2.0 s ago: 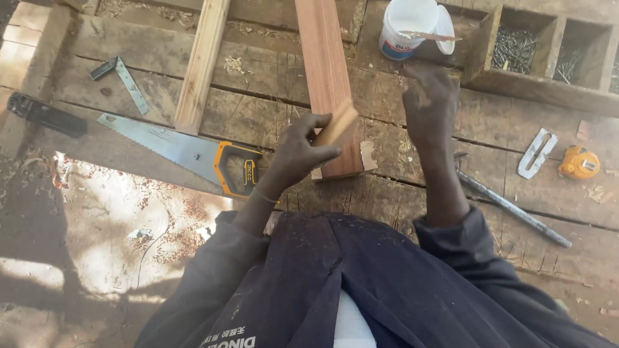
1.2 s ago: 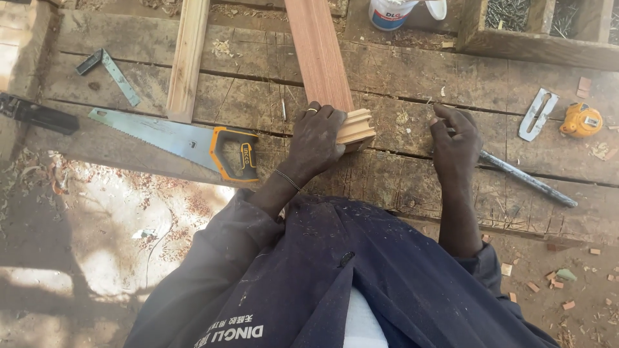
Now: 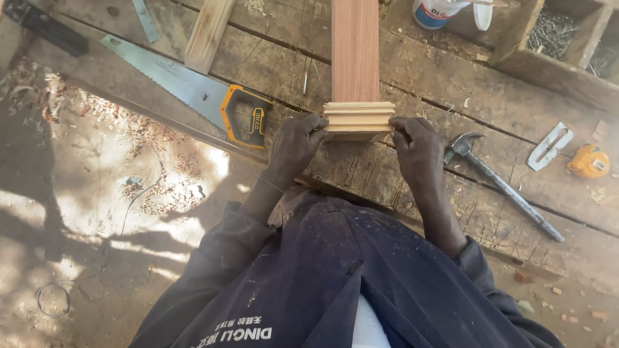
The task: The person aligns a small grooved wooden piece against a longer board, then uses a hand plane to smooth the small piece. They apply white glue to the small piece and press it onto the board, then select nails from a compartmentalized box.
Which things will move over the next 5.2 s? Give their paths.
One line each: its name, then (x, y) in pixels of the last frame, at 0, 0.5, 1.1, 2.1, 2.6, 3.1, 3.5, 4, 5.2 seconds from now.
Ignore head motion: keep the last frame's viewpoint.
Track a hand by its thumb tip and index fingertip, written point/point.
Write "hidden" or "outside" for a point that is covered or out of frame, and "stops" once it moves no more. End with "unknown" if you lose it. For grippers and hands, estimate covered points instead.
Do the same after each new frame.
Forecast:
short white pencil: (305, 82) (305, 82) (305, 82) (297, 79) (439, 84) (422, 68) (437, 62) (432, 63) (432, 63)
left hand: (328, 130)/(328, 123) (330, 130)/(328, 127) (325, 127)/(325, 128) (294, 89)/(293, 56) (446, 96)/(444, 74) (430, 75)/(432, 64) (475, 101)/(463, 72) (499, 113)/(478, 96) (483, 137)/(470, 119)
right hand: (392, 132)/(391, 119) (393, 129)/(388, 120) (395, 129)/(397, 121) (461, 147)/(458, 137) (576, 96)/(576, 89) outside/(618, 35) (605, 52)/(589, 50) outside/(608, 49) (546, 39)/(553, 50)

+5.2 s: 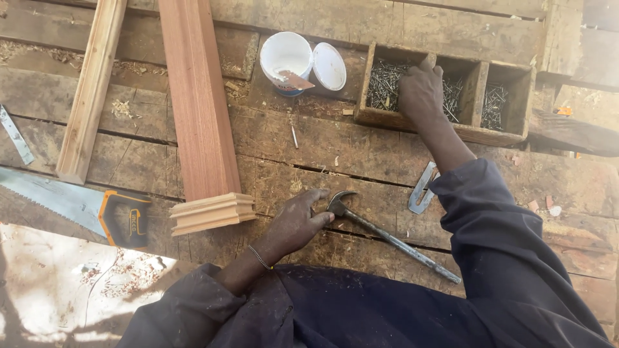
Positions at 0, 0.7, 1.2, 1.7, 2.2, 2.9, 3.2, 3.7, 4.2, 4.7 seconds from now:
right hand: (402, 90)/(408, 99) (389, 75)/(383, 85) (389, 79)/(390, 87) (418, 59)/(412, 64) (408, 79)/(402, 89) (418, 84)/(408, 85) (405, 90)/(410, 92) (397, 93)/(401, 96) (386, 94)/(389, 97) (398, 78)/(391, 76)

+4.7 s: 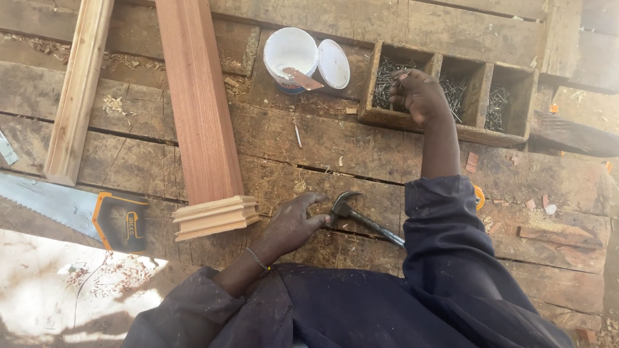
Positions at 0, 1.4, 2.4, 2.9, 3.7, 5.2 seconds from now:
small bunch of nails: (399, 79) (393, 80) (395, 81) (405, 81) (388, 129) (420, 88)
left hand: (332, 218)/(324, 196) (329, 220)/(326, 199) (330, 219)/(326, 197) (329, 219)/(326, 197) (335, 237)/(333, 213) (315, 230)/(310, 210)
right hand: (402, 77)/(395, 75) (400, 77)/(393, 68) (398, 75)/(412, 60) (412, 76)/(418, 58) (404, 118)/(382, 111) (424, 72)/(428, 63)

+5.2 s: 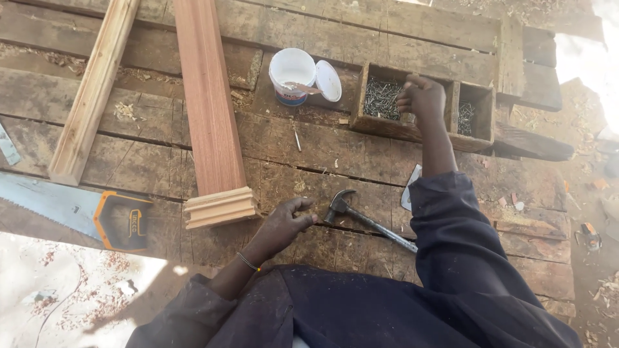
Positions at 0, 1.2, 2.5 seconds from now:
left hand: (320, 216)/(313, 202) (315, 214)/(309, 201) (284, 203)/(280, 209)
right hand: (408, 85)/(410, 78) (396, 89)/(391, 89) (311, 211)/(302, 208)

